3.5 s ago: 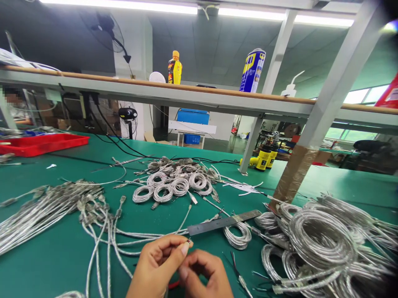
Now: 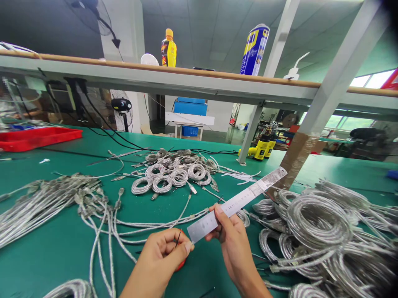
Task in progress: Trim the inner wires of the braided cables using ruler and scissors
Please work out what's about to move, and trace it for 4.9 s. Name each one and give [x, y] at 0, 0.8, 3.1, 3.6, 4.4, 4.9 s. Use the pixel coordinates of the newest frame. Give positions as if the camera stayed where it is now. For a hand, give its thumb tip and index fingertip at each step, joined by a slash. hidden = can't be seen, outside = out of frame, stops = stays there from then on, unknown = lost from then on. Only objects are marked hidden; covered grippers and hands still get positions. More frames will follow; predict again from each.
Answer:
steel ruler: [238, 202] [233, 206] [219, 209] stops
red-handled scissors: [178, 263] [178, 263] [178, 263] [178, 263] [172, 266] [202, 249]
silver braided cable: [121, 246] [119, 244] [118, 250] [115, 252] [108, 246] [116, 245]
left hand: [195, 241]/[191, 256] [187, 231]/[181, 245] [187, 234]/[183, 245] [186, 231]/[182, 244] [188, 230]/[184, 242] [187, 229]/[185, 241]

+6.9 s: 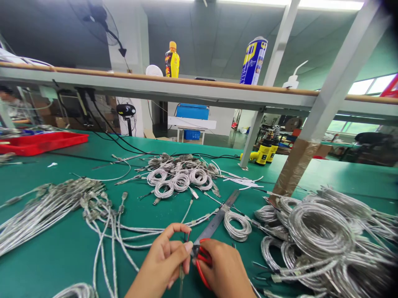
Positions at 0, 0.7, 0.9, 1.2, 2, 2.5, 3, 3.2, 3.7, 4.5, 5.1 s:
red-handled scissors: [200, 255] [197, 269] [197, 269] [197, 269] [197, 269] [197, 269] [197, 269] [195, 267] [191, 264] [197, 262] [198, 261]
left hand: [195, 240]/[191, 237] [207, 256]/[196, 255] [200, 256]/[199, 255] [196, 249]/[201, 248] [194, 245]/[195, 245] [193, 242]/[193, 243] [195, 245]/[196, 249] [197, 245]/[198, 254] [193, 246]/[194, 258] [188, 240]/[190, 248] [191, 241]/[189, 252]
right hand: [201, 258]/[201, 260] [200, 240]/[193, 247] [204, 234]/[198, 243] [202, 239]/[200, 240] [178, 266]/[181, 264] unknown

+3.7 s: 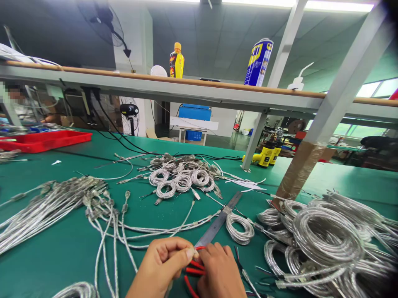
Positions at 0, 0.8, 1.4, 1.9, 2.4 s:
red-handled scissors: [194, 267] [202, 264] [203, 264] [205, 264] [207, 264]
left hand: [196, 248]/[198, 261] [192, 242]/[193, 250] [194, 243]/[192, 254] [193, 242]/[193, 250] [195, 245]/[196, 255]
right hand: [208, 274]/[198, 265] [184, 272]/[202, 273] [185, 273]/[206, 275] [185, 275]/[207, 273] [187, 273]/[210, 276]

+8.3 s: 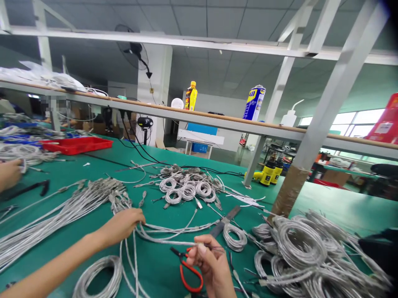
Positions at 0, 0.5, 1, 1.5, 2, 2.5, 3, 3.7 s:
silver braided cable: [155, 240] [121, 264] [111, 241] stops
silver braided cable: [164, 238] [164, 238] [157, 233] [173, 231] [171, 251] [182, 267] [184, 266] [189, 259]
left hand: [137, 220]/[146, 228] [95, 214]/[112, 211] [174, 223]/[180, 225] [179, 229]/[181, 234] [170, 251]/[171, 250] [198, 239]/[192, 258] [199, 238]/[191, 241] [201, 244]/[196, 252]
right hand: [200, 244]/[197, 241] [163, 292]/[163, 275] [176, 273]/[177, 282] [188, 246]/[186, 251] [207, 228]/[204, 252] [187, 249]/[180, 267] [194, 246]/[194, 252] [198, 238]/[200, 244]

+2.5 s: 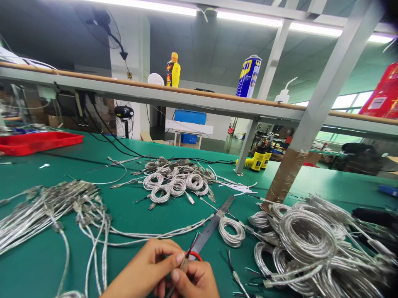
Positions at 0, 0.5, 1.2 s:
silver braided cable: [170, 291] [173, 288] [180, 276]
left hand: [189, 254]/[183, 280] [190, 252]/[181, 255] [194, 258]/[188, 267]
right hand: [175, 269]/[168, 291] [185, 260]/[185, 266] [190, 250]/[192, 254]

